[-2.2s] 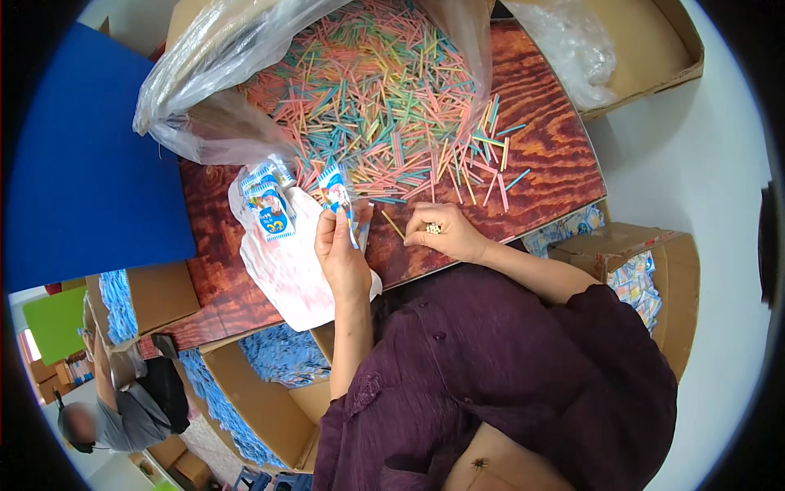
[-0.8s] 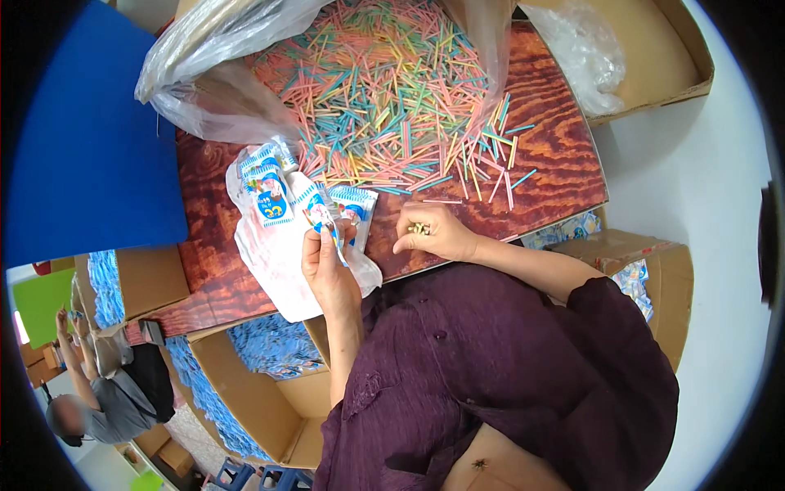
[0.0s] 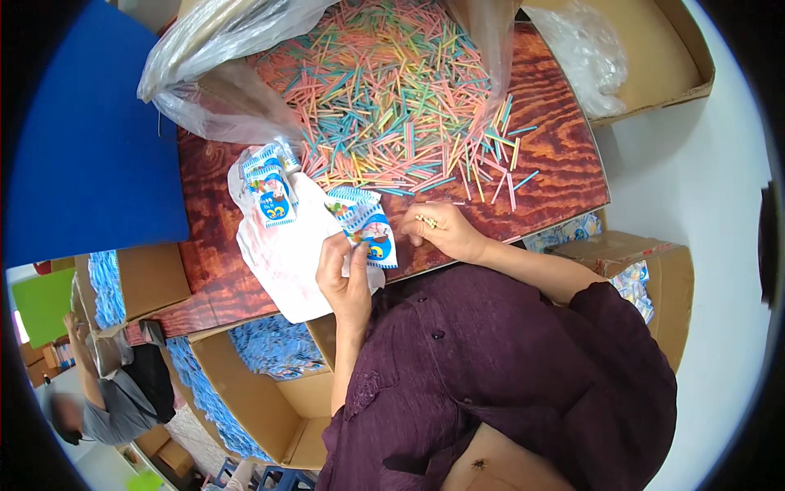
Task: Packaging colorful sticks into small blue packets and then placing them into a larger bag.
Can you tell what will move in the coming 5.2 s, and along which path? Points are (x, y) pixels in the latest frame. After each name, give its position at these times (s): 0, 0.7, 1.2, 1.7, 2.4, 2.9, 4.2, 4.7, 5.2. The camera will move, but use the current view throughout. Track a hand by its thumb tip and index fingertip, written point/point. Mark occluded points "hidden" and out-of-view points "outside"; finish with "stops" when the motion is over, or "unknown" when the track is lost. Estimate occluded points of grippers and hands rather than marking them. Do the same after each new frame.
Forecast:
small blue and white packet: (372, 236) (392, 225) (392, 242) (395, 229) (381, 239) (387, 251) (272, 206) stops
bunch of yellow sticks: (427, 222) (417, 175) (403, 205) (393, 227) hidden hidden hidden hidden hidden
left hand: (364, 247)/(358, 242) (375, 239)/(374, 234) (376, 237)/(380, 224) (379, 236)/(383, 219) (375, 245)/(376, 229) (376, 256)/(376, 241) (344, 239)/(327, 227) (356, 233)/(341, 217) (351, 227)/(342, 238)
right hand: (404, 232)/(404, 237) (420, 113)/(382, 150) (383, 263)/(346, 215) (439, 195)/(427, 186) (387, 236)/(384, 224) (393, 245)/(380, 229) (376, 223)/(362, 210) (381, 227)/(360, 213) (384, 225)/(367, 209)

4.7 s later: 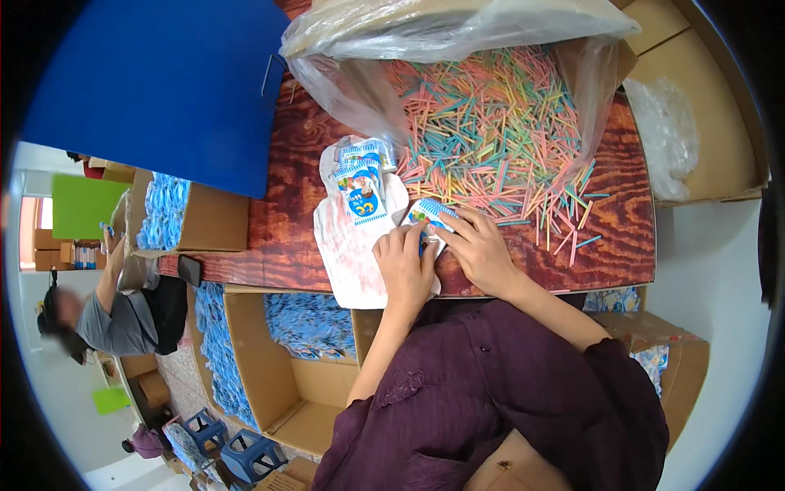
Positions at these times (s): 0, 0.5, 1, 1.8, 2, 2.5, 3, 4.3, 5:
small blue and white packet: (430, 221) (430, 221) (430, 221) (460, 220) (457, 243) (462, 229) (451, 232) (445, 194) (459, 144)
bunch of orange and yellow sticks: hidden hidden hidden hidden hidden hidden hidden (507, 109) (519, 142)
left hand: (430, 245)/(422, 227) (427, 239)/(415, 246) (427, 229)/(418, 233) (423, 253)/(418, 239) (446, 245)/(440, 240) (450, 237)/(447, 236) (439, 240)/(439, 241) (436, 209)/(439, 211) (451, 154)/(463, 151)
right hand: (455, 247)/(441, 229) (458, 246)/(448, 227) (466, 230)/(462, 221) (479, 206)/(478, 209) (468, 234)/(474, 233) (486, 183)/(485, 187) (499, 99)/(493, 84) (500, 113)/(501, 131) (507, 143)/(504, 147)

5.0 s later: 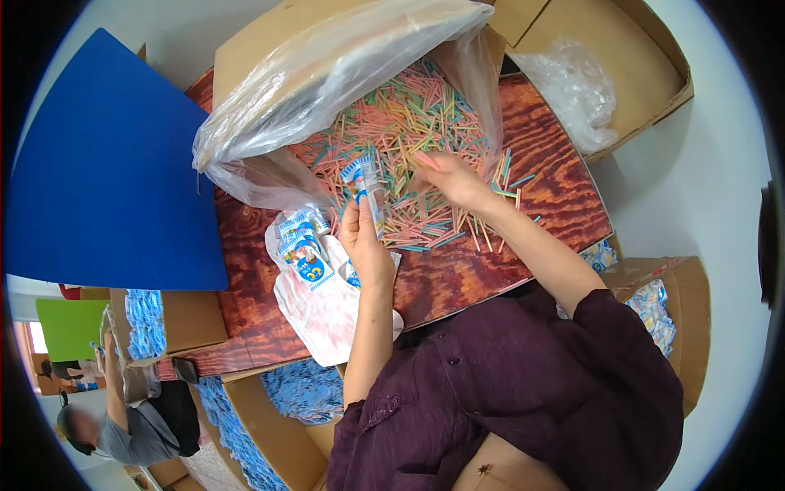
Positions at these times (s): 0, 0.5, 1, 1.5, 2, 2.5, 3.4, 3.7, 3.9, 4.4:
small blue and white packet: (364, 190) (433, 191) (355, 251) (367, 276) (415, 292) (418, 290) (403, 301) (299, 266) (302, 260) (305, 271)
bunch of orange and yellow sticks: (426, 163) (440, 241) (446, 262) (453, 272) (430, 218) (415, 258) (399, 300) hidden hidden hidden
left hand: (363, 201)/(373, 194) (423, 201)/(424, 204) (357, 265)/(361, 250) (366, 290)/(373, 280) (400, 299)/(400, 293) (405, 291)/(410, 284) (405, 299)/(402, 286) (309, 277)/(306, 269) (301, 265)/(288, 265) (368, 276)/(360, 275)
right hand: (414, 170)/(414, 173) (419, 229)/(416, 231) (423, 272)/(427, 272) (430, 278)/(432, 272) (440, 210)/(426, 230) (397, 245)/(376, 264) (426, 296)/(391, 267) (426, 289)/(408, 270) (418, 293)/(404, 279) (414, 287)/(402, 274)

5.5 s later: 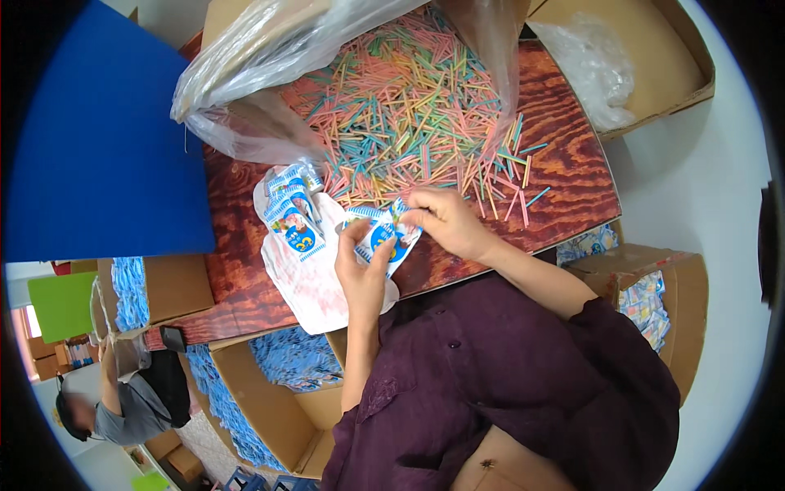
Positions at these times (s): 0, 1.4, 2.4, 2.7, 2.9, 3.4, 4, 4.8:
small blue and white packet: (389, 238) (371, 256) (359, 257) (368, 244) (362, 233) (383, 176) (361, 222) (455, 257)
bunch of blue sticks: hidden hidden (375, 68) (407, 67) (423, 53) (413, 205) (441, 232) (443, 239)
left hand: (384, 242)/(369, 231) (374, 259)/(370, 263) (357, 257)/(362, 257) (370, 246)/(372, 246) (371, 243)/(374, 243) (369, 185)/(374, 170) (353, 230)/(359, 231) (433, 256)/(433, 254)
right hand: (406, 218)/(414, 216) (348, 147)/(350, 137) (369, 86)/(367, 94) (400, 80)/(398, 87) (418, 66)/(425, 59) (403, 214)/(407, 223) (419, 241)/(422, 238) (421, 241)/(421, 229)

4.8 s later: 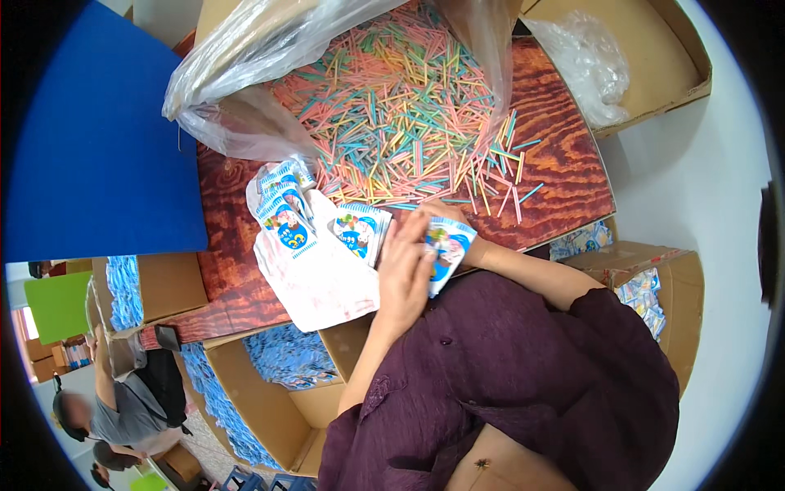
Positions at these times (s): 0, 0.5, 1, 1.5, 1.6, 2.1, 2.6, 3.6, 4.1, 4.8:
small blue and white packet: (446, 252) (376, 247) (386, 253) (363, 246) (363, 248) (376, 254) (399, 249) (396, 248) (398, 254) (408, 255)
bunch of blue sticks: (436, 234) (437, 239) (414, 222) (427, 213) (434, 196) (443, 142) (437, 149) (417, 171) (395, 216) (402, 209)
left hand: (425, 251)/(425, 249) (371, 254)/(370, 257) (385, 258)/(382, 261) (365, 259)/(366, 265) (363, 259)/(363, 263) (372, 259)/(370, 257) (388, 259)/(385, 254) (384, 261)/(382, 258) (387, 260)/(384, 257) (395, 263)/(395, 259)
right hand: (413, 236)/(413, 225) (416, 244)/(414, 236) (390, 237)/(393, 232) (400, 225)/(402, 219) (410, 203)/(413, 199) (427, 141)/(432, 143) (412, 159)/(404, 173) (396, 176)/(385, 200) (384, 168)/(357, 204) (393, 160)/(360, 199)

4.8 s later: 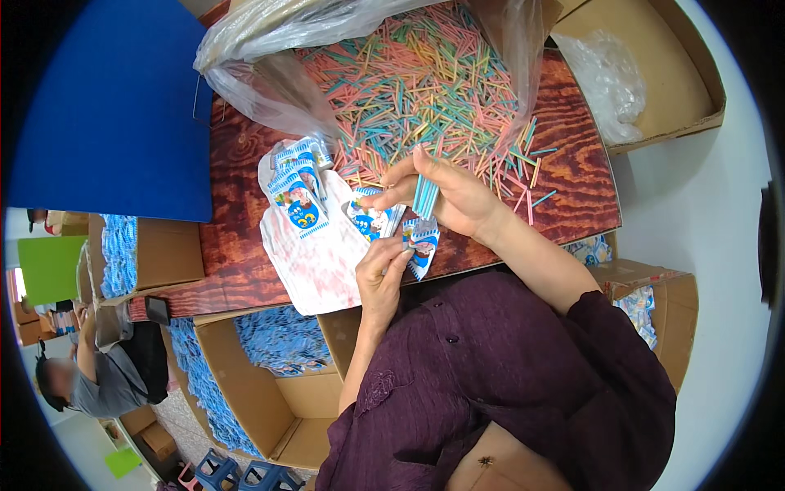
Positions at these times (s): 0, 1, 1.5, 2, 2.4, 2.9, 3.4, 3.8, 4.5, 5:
small blue and white packet: (420, 247) (397, 236) (376, 262) (298, 215) (301, 213) (300, 211) (304, 187) (310, 208) stops
small blue and white packet: (370, 217) (370, 217) (370, 217) (370, 217) (370, 217) (370, 217) (370, 217) (370, 217) (370, 217) (393, 214)
left hand: (406, 254)/(406, 249) (395, 249)/(390, 236) (368, 254)/(370, 255) (280, 211)/(287, 210) (286, 207)/(294, 208) (283, 206)/(290, 205) (295, 178)/(287, 177) (336, 208)/(316, 198) (374, 227)/(369, 229) (374, 237)/(356, 224)
right hand: (422, 147)/(384, 182) (412, 244)/(380, 215) (396, 272)/(365, 239) (399, 286)/(378, 267) (405, 301)/(389, 284) (403, 305)/(387, 289) (405, 314)/(390, 299) (410, 310)/(401, 295) (409, 220)/(405, 212) (403, 194)/(402, 191)

